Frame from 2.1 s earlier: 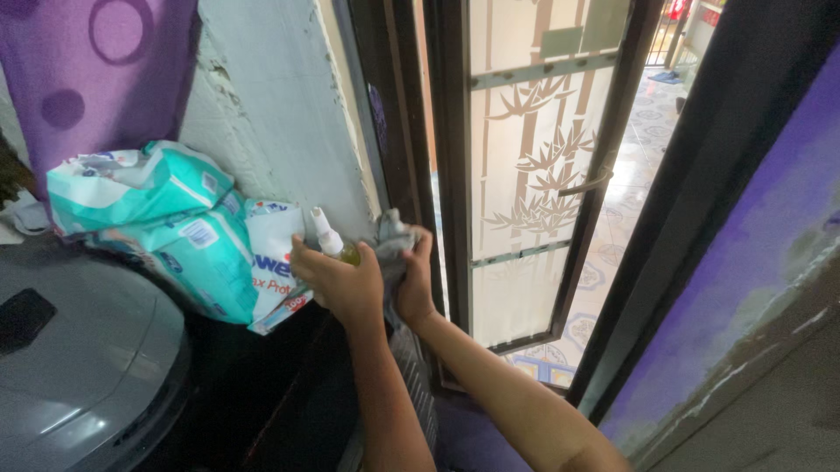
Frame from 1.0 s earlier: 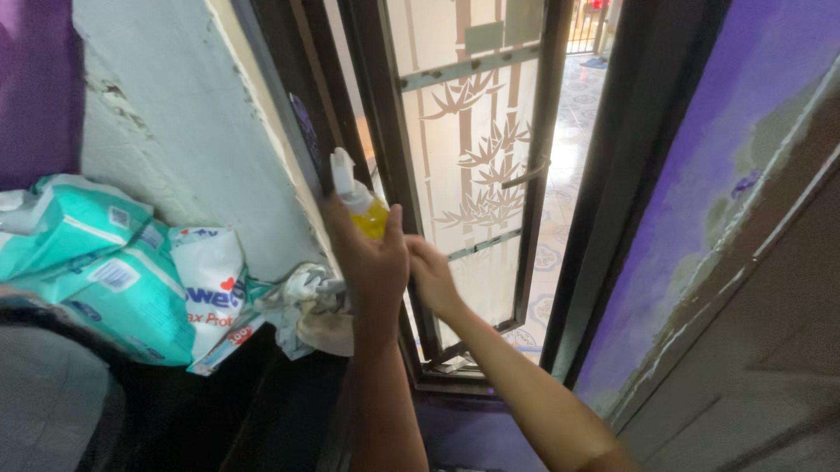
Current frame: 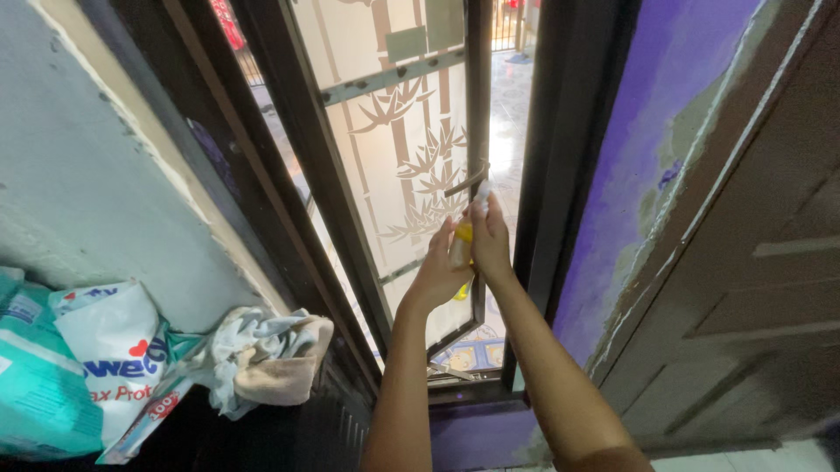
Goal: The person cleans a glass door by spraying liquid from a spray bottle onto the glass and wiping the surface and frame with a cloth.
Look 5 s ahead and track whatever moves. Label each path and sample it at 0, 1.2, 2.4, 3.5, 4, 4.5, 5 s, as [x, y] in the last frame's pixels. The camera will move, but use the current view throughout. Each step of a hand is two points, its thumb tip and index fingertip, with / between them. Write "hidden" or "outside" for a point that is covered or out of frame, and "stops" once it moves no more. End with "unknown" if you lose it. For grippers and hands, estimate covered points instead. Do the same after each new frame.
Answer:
spray bottle of yellow liquid: [463, 245] [453, 261] [394, 296] [136, 371] [185, 357] [216, 349] [220, 348]
grey-blue and beige cloth: [265, 357] [265, 357] [265, 357] [262, 373] [334, 333] [317, 347] [384, 279]
left hand: [469, 271]/[445, 220] [465, 292]/[448, 257] [407, 318]/[387, 289] [163, 369]/[90, 373] [217, 358]/[139, 357] [244, 347]/[167, 352] [346, 322]/[310, 319]
right hand: [471, 207]/[473, 190] [471, 219]/[455, 219] [388, 255]/[385, 221] [215, 435]/[179, 363] [311, 345]/[323, 315] [292, 353]/[311, 325] [384, 292]/[392, 277]

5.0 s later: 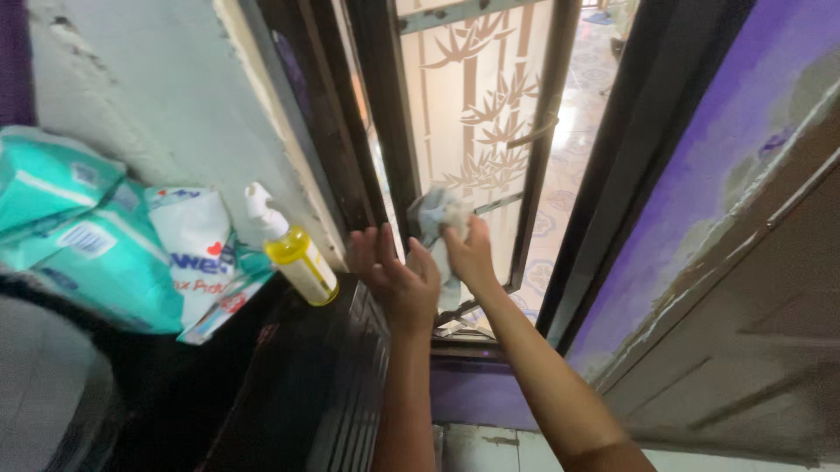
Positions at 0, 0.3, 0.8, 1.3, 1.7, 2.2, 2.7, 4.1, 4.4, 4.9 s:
grey-blue and beige cloth: [440, 223] [552, 146] [551, 121] [541, 130] [528, 159] [530, 167] [515, 142] [498, 166] [512, 163] [510, 162]
left hand: [413, 241]/[385, 229] [481, 179]/[467, 159] [512, 144]/[503, 138] [511, 146]/[510, 140] [514, 148]/[507, 144] [509, 145]/[498, 140] [488, 146]/[500, 146] [486, 161]/[474, 155] [485, 166]/[476, 160] [470, 172]/[465, 168]
right hand: [444, 228]/[451, 216] [544, 137]/[582, 121] [558, 114]/[569, 95] [545, 130]/[561, 116] [553, 143]/[535, 131] [525, 160]/[534, 155] [507, 152]/[512, 128] [513, 154]/[506, 147] [536, 146]/[521, 141] [540, 144]/[527, 141]

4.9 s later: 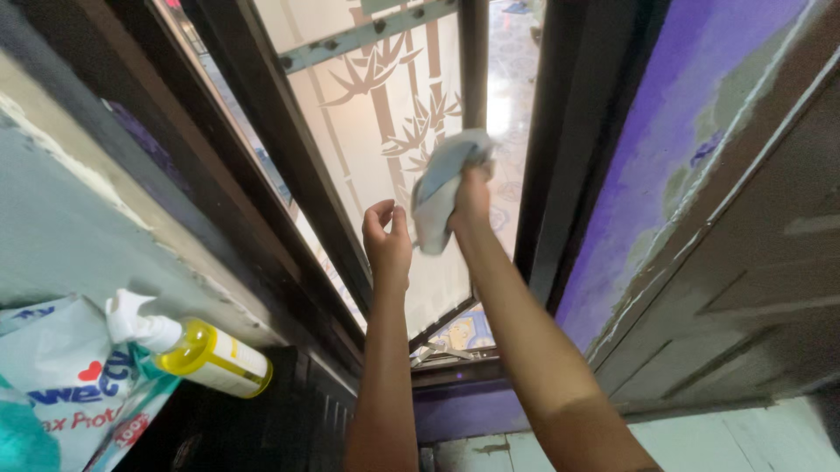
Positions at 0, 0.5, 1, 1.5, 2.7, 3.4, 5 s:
grey-blue and beige cloth: [446, 178] [447, 183] [466, 173] [468, 174] [446, 205] [392, 247] [346, 142]
left hand: [399, 209]/[393, 204] [398, 211]/[392, 206] [425, 200]/[410, 187] [442, 164]/[439, 163] [412, 177]/[413, 170] [372, 288]/[356, 276] [329, 229]/[296, 203]
right hand: [471, 161]/[457, 158] [473, 160]/[459, 162] [494, 149]/[500, 152] [473, 175]/[474, 162] [423, 214]/[445, 186] [369, 266]/[367, 236] [314, 172]/[298, 109]

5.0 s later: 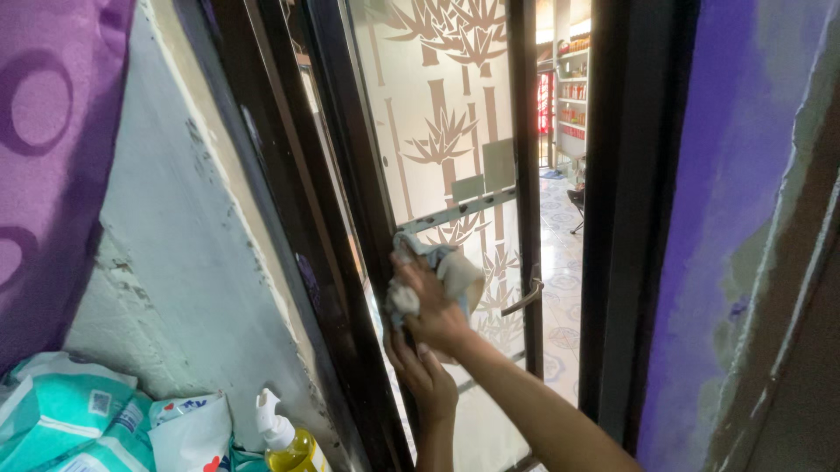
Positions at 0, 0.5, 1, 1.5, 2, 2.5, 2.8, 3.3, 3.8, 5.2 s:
grey-blue and beige cloth: [437, 278] [444, 268] [451, 262] [390, 222] [414, 425] [415, 438] outside [420, 453] [416, 442] [377, 241]
left hand: [419, 341]/[396, 319] [417, 341]/[395, 317] [415, 338]/[391, 322] [409, 367]/[392, 351] [424, 468]/[412, 458] outside outside outside outside [406, 327]/[361, 314]
right hand: [411, 298]/[409, 255] [420, 278]/[426, 226] [431, 274]/[432, 244] [368, 269]/[347, 226] [392, 426]/[391, 418] [397, 442]/[405, 436] outside [411, 455]/[405, 444] [397, 456]/[404, 448] [371, 275]/[336, 252]

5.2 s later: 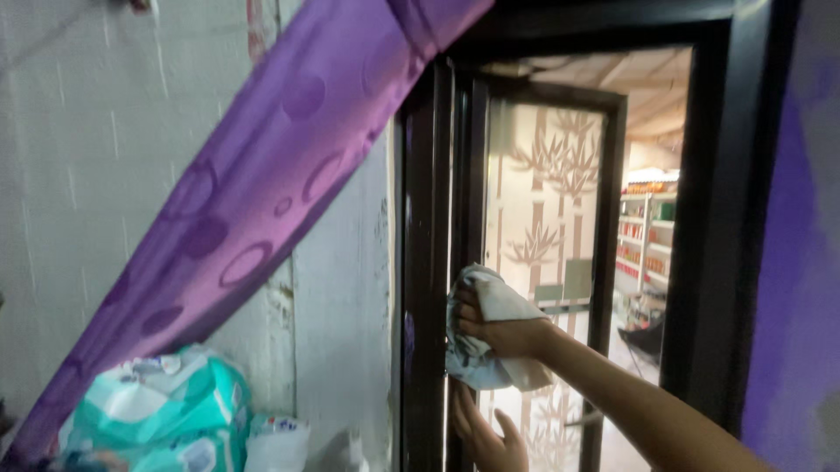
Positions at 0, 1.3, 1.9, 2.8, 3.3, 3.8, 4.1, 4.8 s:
grey-blue and beige cloth: [493, 325] [504, 224] [490, 411] outside outside outside outside outside
left hand: [495, 410]/[459, 387] [492, 366]/[458, 342] [488, 460]/[461, 442] outside outside outside outside outside
right hand: [484, 351]/[460, 327] [475, 208]/[470, 179] [462, 414]/[458, 399] outside outside outside outside outside

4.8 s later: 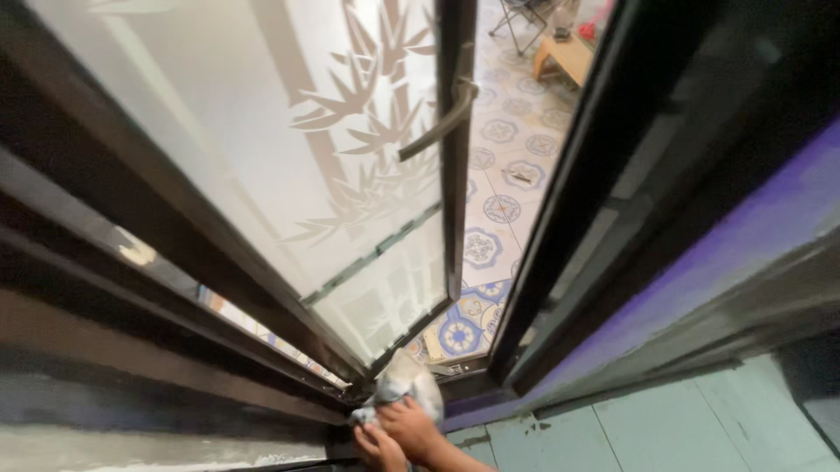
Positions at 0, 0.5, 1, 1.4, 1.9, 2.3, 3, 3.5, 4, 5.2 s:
grey-blue and beige cloth: [404, 391] [423, 384] [463, 384] [416, 390] [460, 359] [444, 355] [452, 360] [463, 348] [456, 351] [482, 363]
left hand: [364, 418]/[351, 420] [375, 407]/[364, 402] [362, 410]/[351, 406] [365, 417]/[358, 413] [387, 411]/[367, 390] [387, 408]/[371, 380] [390, 399]/[370, 385] [394, 393]/[372, 383] [392, 390]/[373, 381] [406, 400]/[386, 393]
right hand: [381, 435]/[375, 423] [395, 419]/[392, 404] [445, 403]/[442, 388] [403, 425]/[398, 405] [445, 382]/[438, 359] [434, 382]/[428, 361] [427, 369]/[442, 342] [432, 363]/[445, 350] [425, 360]/[461, 334] [484, 358]/[491, 337]

